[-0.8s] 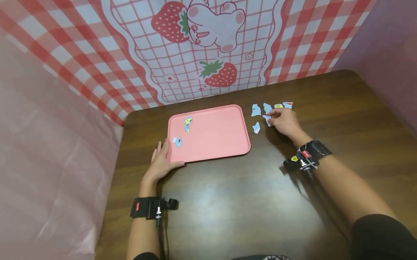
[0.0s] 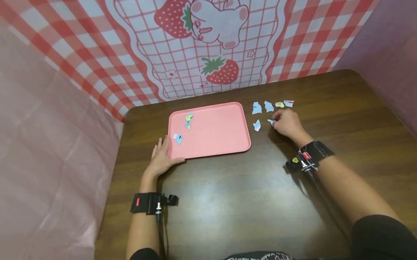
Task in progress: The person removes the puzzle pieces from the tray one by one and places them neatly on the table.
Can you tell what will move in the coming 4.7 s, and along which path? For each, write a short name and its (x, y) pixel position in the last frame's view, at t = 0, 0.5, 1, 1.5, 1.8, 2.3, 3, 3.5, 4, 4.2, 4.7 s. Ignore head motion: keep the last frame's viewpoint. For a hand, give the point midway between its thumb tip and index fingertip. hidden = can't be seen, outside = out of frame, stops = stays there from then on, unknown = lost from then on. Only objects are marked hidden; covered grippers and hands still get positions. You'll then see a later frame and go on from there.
blue puzzle piece with white corner: (178, 139) (178, 139) (178, 139) (178, 139) (178, 139) (178, 139) (175, 137) (188, 134) (213, 129) (220, 128) (248, 125)
right hand: (277, 121) (270, 116) (237, 121) (211, 130) (194, 133) (180, 139) (179, 137) (192, 131) (215, 124) (223, 124) (251, 121)

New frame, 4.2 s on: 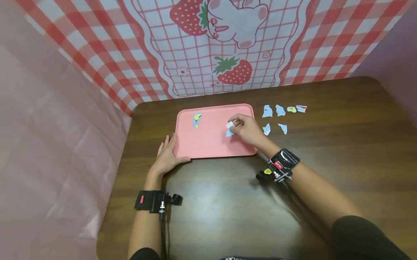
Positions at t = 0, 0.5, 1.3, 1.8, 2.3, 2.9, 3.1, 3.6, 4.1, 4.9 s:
blue puzzle piece with white corner: (229, 129) (259, 128) (290, 123) (296, 124) stops
right hand: (233, 125) (262, 124) (294, 120) (299, 121) (302, 122) (289, 114) (273, 112) (234, 114) (213, 117) (201, 117)

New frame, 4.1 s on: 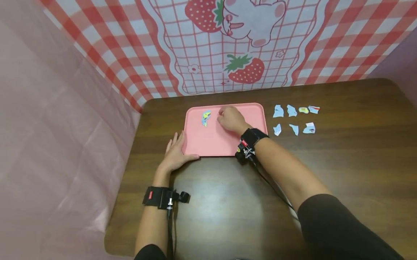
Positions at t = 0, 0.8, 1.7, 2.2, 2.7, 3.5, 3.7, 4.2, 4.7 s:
long blue and yellow puzzle piece: (206, 118) (206, 118) (204, 117) (207, 120) (216, 117) (243, 116) (259, 119) (291, 120) (314, 119)
right hand: (222, 116) (210, 115) (205, 117) (209, 120) (219, 114) (248, 108) (263, 112) (295, 115) (318, 114)

